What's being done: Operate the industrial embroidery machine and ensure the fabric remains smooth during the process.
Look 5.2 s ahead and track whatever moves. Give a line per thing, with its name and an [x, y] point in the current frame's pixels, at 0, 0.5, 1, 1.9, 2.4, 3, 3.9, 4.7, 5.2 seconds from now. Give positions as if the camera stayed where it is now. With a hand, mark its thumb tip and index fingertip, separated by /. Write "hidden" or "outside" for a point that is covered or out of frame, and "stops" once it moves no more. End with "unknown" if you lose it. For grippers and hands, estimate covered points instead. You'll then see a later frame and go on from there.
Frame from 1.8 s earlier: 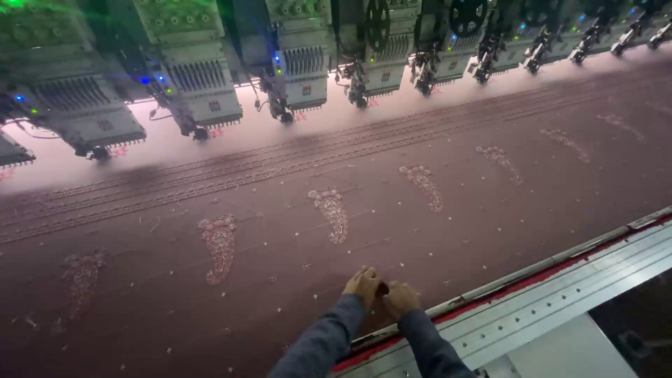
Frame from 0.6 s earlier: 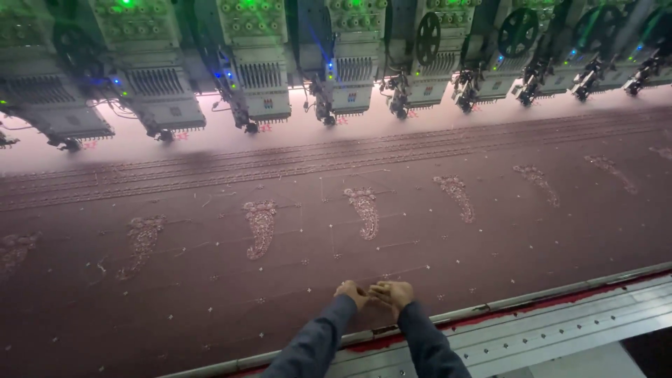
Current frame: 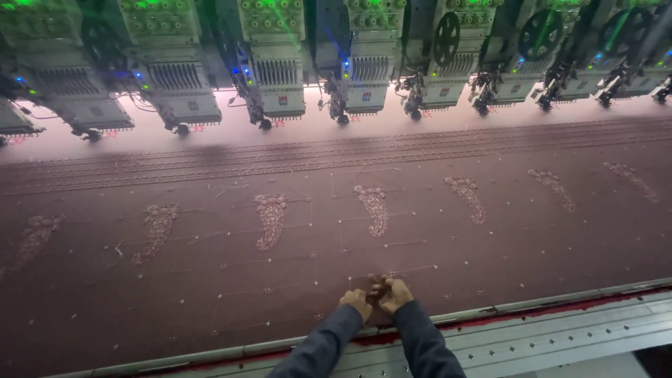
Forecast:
small bunch of loose pink threads: [380, 281] [405, 283] [372, 290] hidden hidden hidden hidden hidden hidden
left hand: [369, 304]/[364, 299] [397, 311]/[389, 314] [351, 289]/[351, 294] [365, 264]/[359, 267] [358, 250]/[363, 249] [369, 266]/[376, 268] [392, 293]/[391, 280] [392, 298]/[386, 295] [419, 295]/[413, 290]
right hand: [383, 282]/[382, 278] [406, 295]/[404, 286] [371, 288]/[372, 291] [359, 280]/[357, 282] [360, 282]/[361, 287] [367, 296]/[369, 299] [399, 291]/[397, 282] [384, 303]/[381, 295] [424, 304]/[421, 287]

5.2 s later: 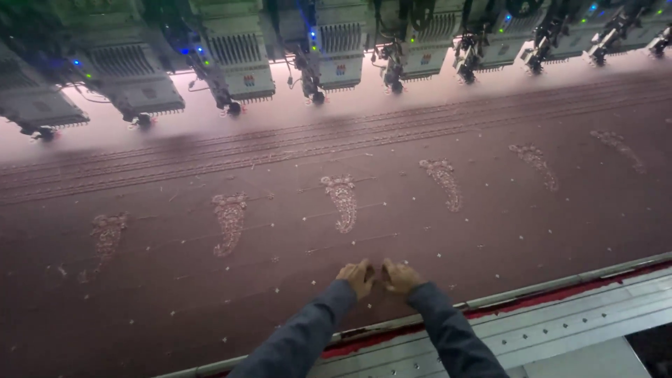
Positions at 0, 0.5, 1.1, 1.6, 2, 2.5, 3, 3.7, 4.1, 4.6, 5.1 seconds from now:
left hand: [373, 277]/[369, 272] [374, 277]/[374, 264] [372, 277]/[373, 273] [389, 257]/[390, 256] [394, 254]/[401, 245] [394, 249]/[397, 247] [394, 247]/[391, 246] [386, 260]/[371, 249] [382, 266]/[372, 250] [391, 270]/[377, 262] [392, 272]/[379, 262]
right hand: [383, 284]/[381, 267] [383, 280]/[387, 265] [382, 278]/[377, 275] [411, 264]/[407, 262] [386, 252]/[394, 252] [382, 255]/[385, 266] [391, 253]/[387, 258] [404, 262]/[395, 260] [398, 256]/[393, 259] [402, 255]/[396, 260] [397, 246]/[392, 244]

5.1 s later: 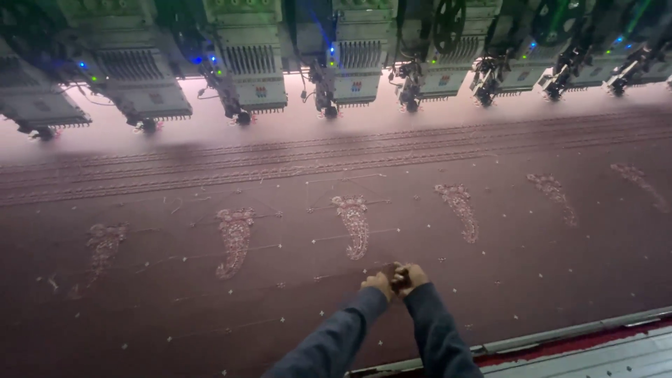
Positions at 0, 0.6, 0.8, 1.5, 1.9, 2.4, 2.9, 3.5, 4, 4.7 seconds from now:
small bunch of loose pink threads: [399, 275] [402, 275] [396, 277] hidden hidden [372, 272] hidden hidden hidden hidden
left hand: [393, 293]/[380, 281] [403, 299]/[389, 291] [388, 305]/[381, 303] [346, 276]/[347, 271] [338, 274]/[348, 271] [352, 272]/[356, 274] [373, 273]/[369, 259] [361, 263]/[364, 259] [367, 262]/[371, 259] [375, 287]/[376, 281]
right hand: [399, 266]/[395, 263] [405, 282]/[402, 275] [396, 283]/[394, 279] [347, 287]/[349, 277] [340, 285]/[342, 280] [372, 276]/[366, 283] [379, 275]/[381, 258] [380, 273]/[370, 255] [373, 272]/[370, 262] [381, 289]/[375, 278]

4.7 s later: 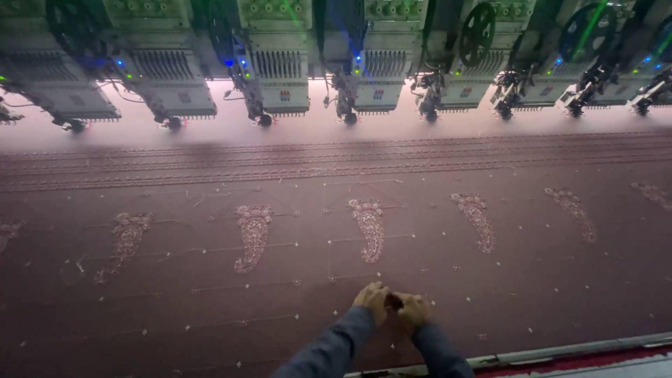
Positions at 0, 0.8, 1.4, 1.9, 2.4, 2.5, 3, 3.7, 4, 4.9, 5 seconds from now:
small bunch of loose pink threads: hidden [363, 257] [354, 269] [353, 278] [357, 277] [358, 277] [362, 276] hidden hidden hidden hidden
left hand: [387, 303]/[388, 297] [355, 287]/[358, 278] [327, 280]/[325, 268] [338, 271]/[341, 271] [347, 281]/[352, 278] [347, 286]/[352, 282] [333, 287]/[333, 275] [309, 273]/[312, 267] [333, 281]/[337, 272] [327, 273]/[330, 270] [329, 275]/[331, 273]
right hand: [393, 306]/[388, 293] [361, 256]/[360, 255] [351, 278]/[353, 265] [353, 291]/[359, 281] [359, 287]/[352, 278] [358, 288]/[347, 281] [364, 278]/[358, 277] [331, 273]/[331, 269] [338, 267]/[340, 266] [334, 285]/[329, 274] [337, 287]/[332, 274]

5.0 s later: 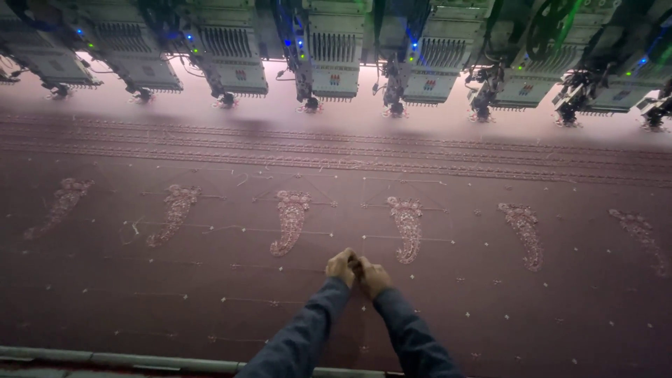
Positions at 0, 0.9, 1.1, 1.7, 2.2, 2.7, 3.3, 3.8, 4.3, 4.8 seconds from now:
small bunch of loose pink threads: hidden hidden hidden hidden hidden hidden [378, 252] [357, 241] [353, 236] [366, 252]
left hand: [353, 261]/[356, 260] [394, 265]/[394, 256] [412, 259]/[413, 254] [438, 249]/[439, 250] [437, 248]/[436, 248] [423, 254]/[427, 258] [354, 256]/[356, 257] [358, 260]/[351, 258] [350, 260]/[354, 258] [357, 275]/[362, 272]
right hand: [360, 274]/[356, 261] [421, 266]/[424, 263] [445, 262]/[448, 263] [435, 253]/[439, 256] [440, 259]/[430, 256] [432, 270]/[421, 263] [388, 252]/[378, 248] [353, 239]/[355, 241] [354, 236]/[351, 236] [364, 250]/[370, 253]

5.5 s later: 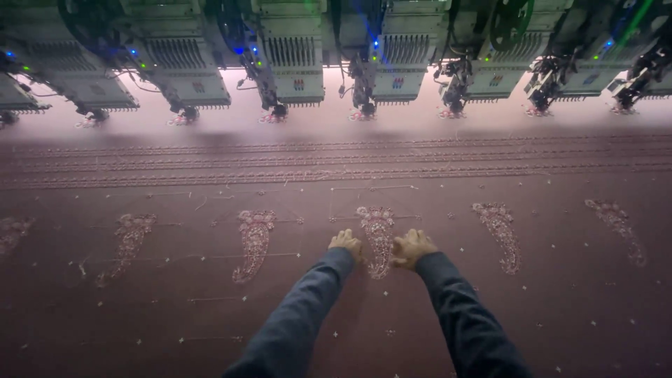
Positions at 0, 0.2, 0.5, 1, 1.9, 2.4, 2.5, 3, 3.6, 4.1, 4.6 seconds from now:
small bunch of loose pink threads: hidden hidden hidden [385, 285] [387, 263] [386, 268] [386, 268] [391, 279] hidden hidden [432, 239]
left hand: [362, 257]/[357, 251] [363, 261]/[364, 253] [366, 264]/[368, 261] [358, 274]/[364, 277] [386, 260]/[367, 258] [378, 253]/[378, 252] [380, 251]/[381, 249] [379, 263]/[384, 261] [340, 243]/[345, 249] [349, 240]/[354, 245] [397, 227]/[397, 223]
right hand: [390, 262]/[397, 245] [391, 260]/[394, 252] [402, 265]/[390, 256] [388, 288]/[382, 294] [386, 265]/[394, 268] [388, 270]/[382, 270] [387, 270]/[382, 271] [393, 292]/[390, 295] [331, 265]/[327, 267] [363, 277]/[351, 278] [428, 238]/[429, 241]

